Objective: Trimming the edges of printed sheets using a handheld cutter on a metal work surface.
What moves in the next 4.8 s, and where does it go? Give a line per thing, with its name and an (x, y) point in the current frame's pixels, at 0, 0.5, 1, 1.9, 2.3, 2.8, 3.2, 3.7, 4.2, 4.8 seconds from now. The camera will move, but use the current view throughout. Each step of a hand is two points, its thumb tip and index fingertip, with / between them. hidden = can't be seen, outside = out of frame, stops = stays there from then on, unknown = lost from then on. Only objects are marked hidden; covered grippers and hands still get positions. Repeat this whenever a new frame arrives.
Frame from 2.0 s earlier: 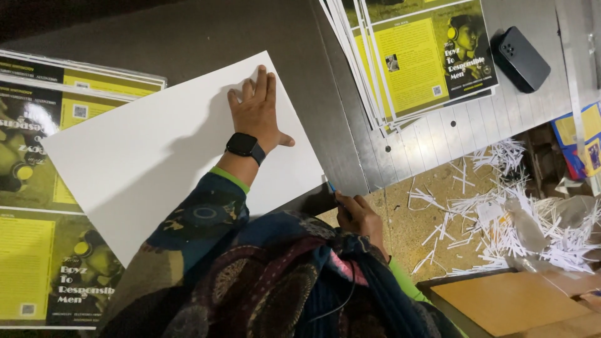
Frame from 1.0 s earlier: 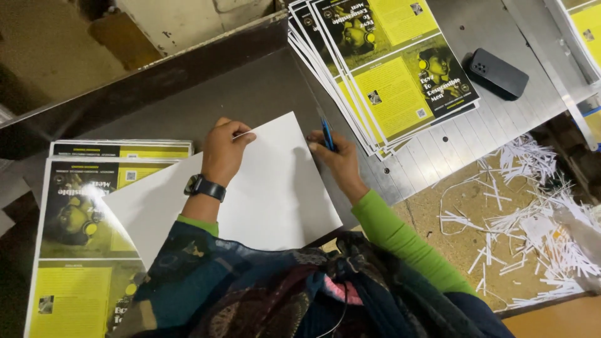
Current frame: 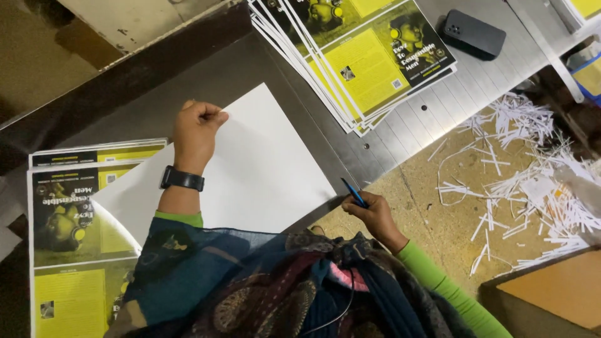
blue handheld cutter: (354, 193) (426, 206) (414, 177) (360, 148) (408, 158) (422, 162) (425, 170) (402, 184) (353, 178) (267, 133)
yellow and black printed sheet with white back: (225, 174) (233, 184) (244, 193) (254, 194) (302, 172) (313, 166) (319, 145) (214, 180) (210, 208) (203, 213)
left hand: (227, 118)/(222, 116) (239, 123)/(233, 120) (265, 136)/(260, 133) (251, 135)/(246, 128) (184, 196)/(174, 185) (216, 209)/(211, 194) (233, 208)/(223, 199) (137, 190)/(126, 165) (211, 163)/(205, 138) (261, 173)/(251, 133)
right hand: (341, 208)/(345, 204) (421, 212)/(427, 207) (386, 186)/(396, 167) (331, 162)/(340, 155) (382, 160)/(390, 158) (398, 166)/(404, 164) (402, 168)/(412, 170) (379, 192)/(378, 180) (352, 186)/(354, 174) (270, 142)/(263, 129)

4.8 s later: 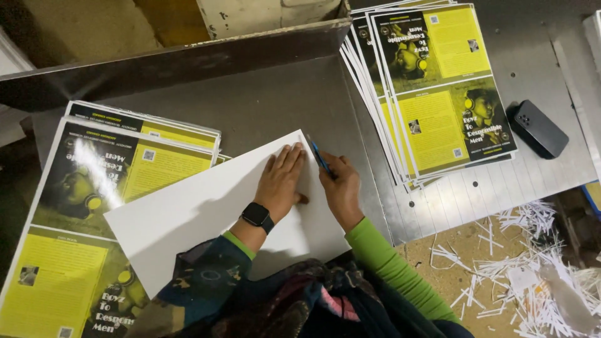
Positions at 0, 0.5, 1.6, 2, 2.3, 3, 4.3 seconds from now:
blue handheld cutter: (322, 161) (316, 154) (319, 162) (327, 180) (334, 193) (351, 224) (378, 271)
left hand: (301, 197)/(304, 154) (303, 200)/(303, 156) (304, 201)/(304, 154) (315, 200)/(305, 154) (316, 199)/(306, 153) (329, 206)/(306, 153) (316, 194)/(297, 148)
right hand: (322, 170)/(319, 155) (317, 163)/(313, 148) (324, 177)/(319, 162) (333, 194)/(328, 180) (340, 206)/(334, 193) (356, 239)/(350, 226) (383, 286)/(382, 269)

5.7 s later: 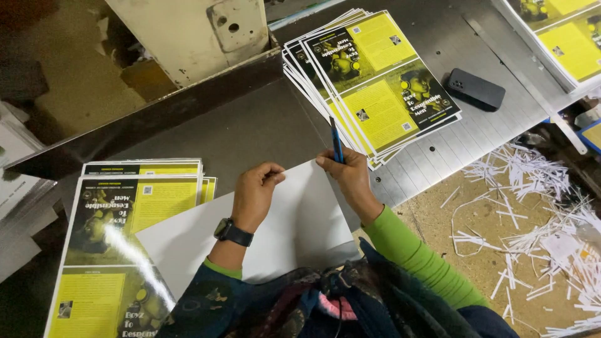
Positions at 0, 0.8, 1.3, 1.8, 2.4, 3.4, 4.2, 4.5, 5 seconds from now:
blue handheld cutter: (336, 143) (385, 228) (470, 245) (383, 209) (433, 204) (458, 202) (440, 162) (431, 164) (441, 178)
yellow and black printed sheet with white back: (254, 230) (262, 218) (265, 213) (278, 238) (324, 209) (356, 170) (315, 144) (312, 141) (327, 164)
left hand: (283, 174)/(286, 171) (264, 158)/(263, 154) (266, 158)/(264, 153) (328, 185)/(332, 182) (223, 216)/(221, 206) (236, 203)/(233, 193) (177, 198)/(178, 182) (230, 210)/(230, 180) (246, 194)/(258, 182)
right hand: (314, 159)/(320, 158) (372, 242)/(374, 238) (463, 253)/(462, 253) (366, 218)/(371, 218) (408, 213)/(413, 215) (432, 201)/(442, 209) (413, 163)/(421, 167) (404, 170)/(412, 173) (429, 175)/(407, 173)

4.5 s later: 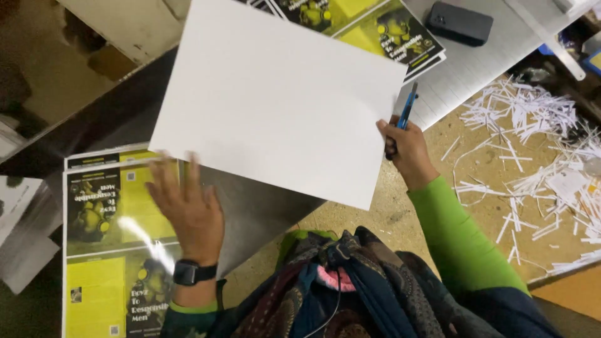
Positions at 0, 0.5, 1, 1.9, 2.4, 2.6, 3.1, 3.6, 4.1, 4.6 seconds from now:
blue handheld cutter: (406, 111) (412, 122) (362, 155) (448, 126) (427, 63) (422, 58) (422, 78) (289, 156) (288, 165) (350, 151)
yellow and black printed sheet with white back: (277, 103) (288, 123) (237, 102) (338, 110) (353, 31) stops
yellow and black printed sheet with white back: (124, 249) (124, 249) (124, 249) (124, 249) (124, 249) (124, 249) (119, 246) (161, 251) (180, 243) (225, 198)
left hand: (201, 184)/(190, 153) (201, 163)/(212, 149) (182, 151)/(167, 185) (190, 174)/(179, 147) (206, 222)/(166, 206) (195, 228)/(167, 213) (179, 240)/(169, 218) (229, 245)/(226, 229) (223, 268)/(218, 255) (178, 264)/(169, 258)
right hand: (379, 121)/(388, 123) (398, 121)/(377, 123) (341, 162)/(348, 163) (420, 128)/(420, 130) (401, 64)/(405, 65) (395, 62)/(402, 62) (402, 84)/(403, 88) (278, 164)/(279, 170) (280, 189)/(281, 179) (334, 170)/(336, 161)

